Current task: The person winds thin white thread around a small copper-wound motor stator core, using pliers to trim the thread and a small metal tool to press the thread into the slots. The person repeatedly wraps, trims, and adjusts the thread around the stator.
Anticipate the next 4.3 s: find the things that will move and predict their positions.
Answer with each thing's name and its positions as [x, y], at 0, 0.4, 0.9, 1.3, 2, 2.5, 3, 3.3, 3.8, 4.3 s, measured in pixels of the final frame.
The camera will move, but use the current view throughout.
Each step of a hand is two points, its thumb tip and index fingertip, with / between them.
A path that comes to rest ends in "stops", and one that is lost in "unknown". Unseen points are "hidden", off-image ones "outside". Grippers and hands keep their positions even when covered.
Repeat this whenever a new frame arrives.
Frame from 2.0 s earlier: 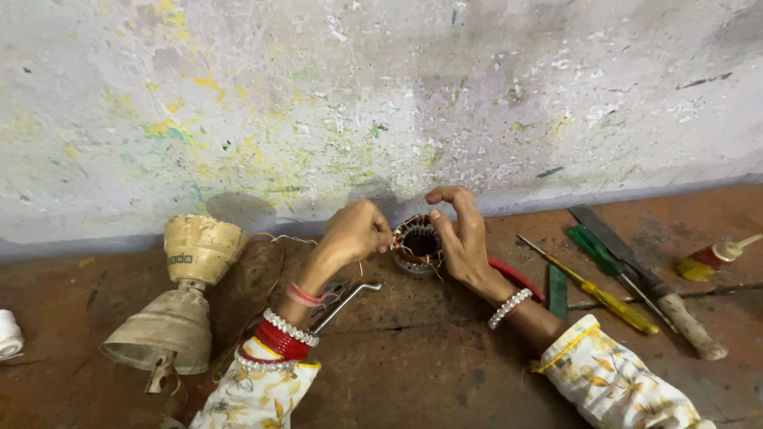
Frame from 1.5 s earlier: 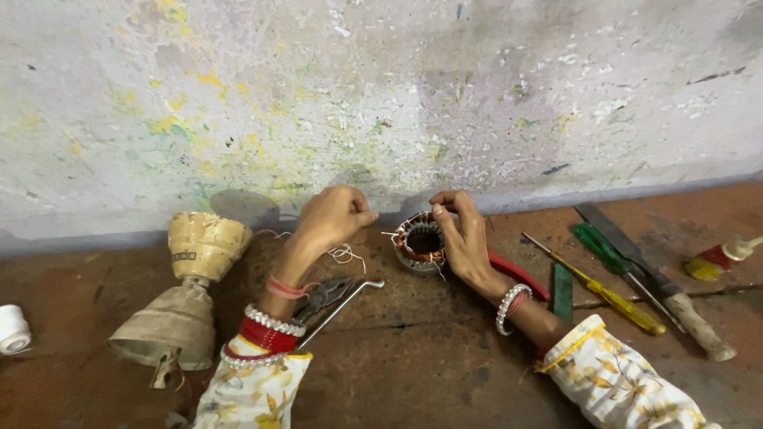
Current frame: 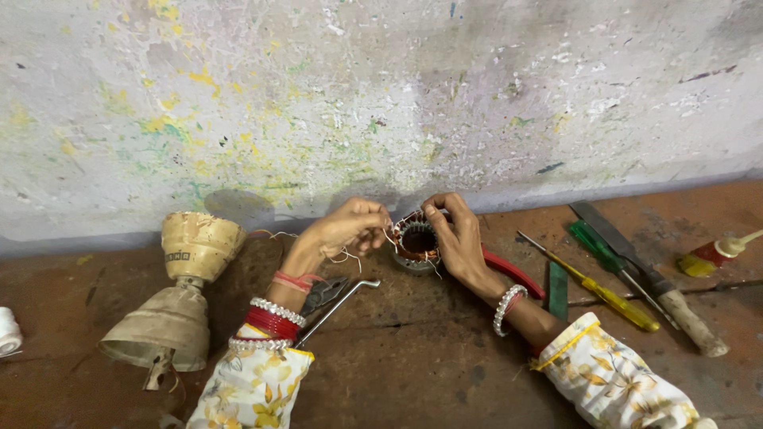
thin white thread: [387, 234] [384, 229] [380, 226] [368, 226] [365, 221] [358, 225] [380, 238] [382, 244] [384, 247] [381, 236]
left hand: [386, 223]/[384, 232] [380, 215]/[379, 222] [381, 221]/[378, 225] [362, 221]/[367, 214] [357, 213]/[357, 207] [345, 216]/[347, 212] [384, 231]/[388, 228] [384, 232]/[387, 229] [383, 233]/[386, 234] [383, 215]/[387, 220]
right hand: [429, 206]/[426, 210] [429, 206]/[426, 209] [429, 206]/[426, 210] [429, 207]/[428, 210] [390, 251]/[391, 244] [430, 272]/[433, 268] [442, 215]/[441, 208] [439, 212]/[439, 209] [435, 214]/[435, 213] [434, 215]/[434, 216]

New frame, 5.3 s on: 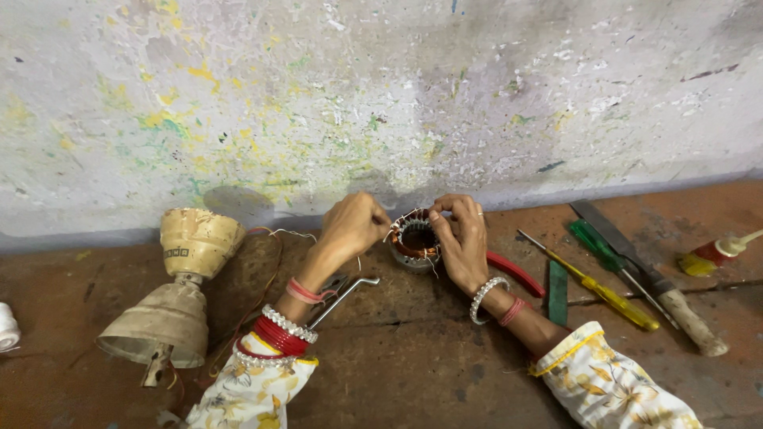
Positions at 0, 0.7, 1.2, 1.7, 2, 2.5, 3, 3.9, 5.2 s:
left hand: [378, 228]/[384, 226] [373, 229]/[376, 227] [388, 235]/[384, 230] [383, 229]/[383, 229] [387, 220]/[385, 226] [366, 203]/[374, 203] [381, 230]/[384, 230] [370, 220]/[369, 223] [377, 219]/[381, 218]

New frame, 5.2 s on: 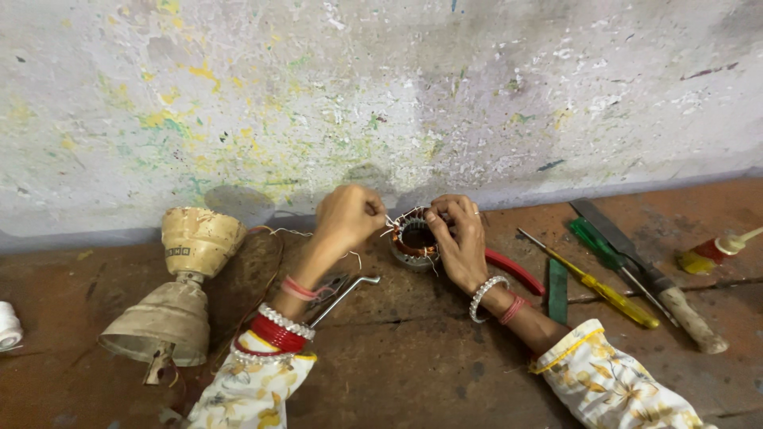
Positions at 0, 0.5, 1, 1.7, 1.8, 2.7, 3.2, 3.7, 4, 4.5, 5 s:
left hand: [378, 217]/[382, 216] [380, 236]/[383, 227] [384, 223]/[388, 224] [391, 206]/[379, 230] [387, 198]/[382, 226] [380, 211]/[385, 222] [390, 211]/[388, 223] [377, 245]/[379, 230] [378, 225]/[380, 223] [376, 221]/[379, 220] [390, 216]/[387, 222]
right hand: [430, 213]/[432, 217] [431, 212]/[433, 216] [431, 213]/[433, 217] [401, 256]/[415, 199] [401, 257]/[417, 198] [400, 253]/[415, 208] stops

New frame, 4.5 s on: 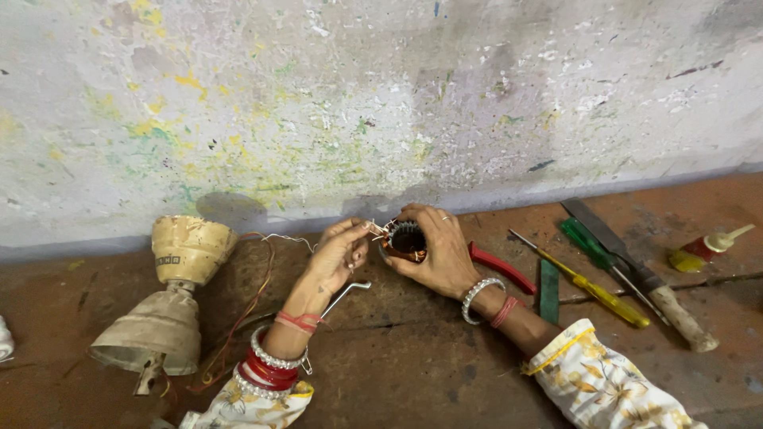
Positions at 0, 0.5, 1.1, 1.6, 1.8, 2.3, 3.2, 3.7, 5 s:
left hand: [367, 228]/[369, 226] [380, 222]/[377, 228] [370, 231]/[369, 236] [355, 217]/[360, 219] [350, 210]/[356, 217] [367, 222]/[363, 223] [375, 230]/[372, 227] [374, 229]/[377, 225] [360, 232]/[362, 224]

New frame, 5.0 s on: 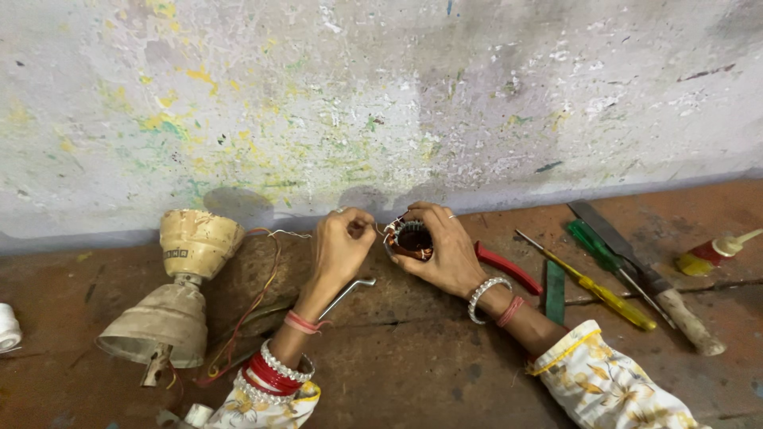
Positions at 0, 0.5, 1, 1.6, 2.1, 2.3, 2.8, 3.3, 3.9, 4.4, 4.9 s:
thin white thread: [383, 231] [389, 226] [391, 234] [386, 247] [389, 230] [390, 232] [385, 242] [384, 245] [387, 239] [385, 243] [390, 236]
left hand: [367, 229]/[369, 221] [377, 226]/[376, 226] [382, 235]/[381, 238] [377, 230]/[376, 228] [385, 234]/[384, 231] [384, 232]/[383, 229] [376, 233]/[382, 231] stops
right hand: [396, 258]/[410, 218] [395, 259]/[406, 218] [398, 264]/[404, 207] [419, 223]/[418, 214] [405, 230]/[401, 223] [404, 230]/[397, 223] [403, 232]/[397, 226] [398, 237]/[393, 231] [411, 230]/[410, 223] [400, 244]/[393, 229] [398, 220]/[402, 227]

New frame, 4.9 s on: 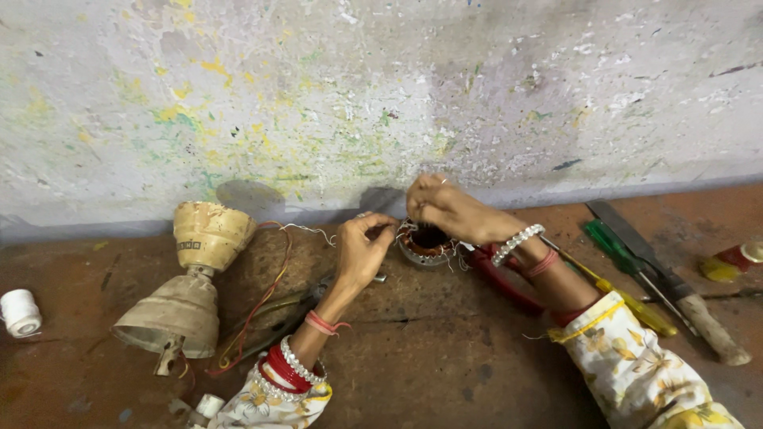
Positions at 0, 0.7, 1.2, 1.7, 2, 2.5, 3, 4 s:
thin white thread: [403, 229] [406, 224] [423, 225] [425, 226] [422, 226] [420, 229] [406, 225] [392, 217]
left hand: [389, 228]/[396, 221] [390, 227]/[398, 222] [395, 228]/[397, 221] [378, 221]/[381, 219] [393, 230]/[396, 226] [392, 234]/[396, 226] [386, 229]/[392, 232] [373, 203]/[381, 211]
right hand: [411, 213]/[415, 221] [418, 193]/[412, 201] [456, 144]/[457, 163] [433, 168]/[437, 183] [428, 175]/[430, 188] [425, 183]/[427, 194] [420, 196]/[422, 202] [418, 203]/[422, 208]

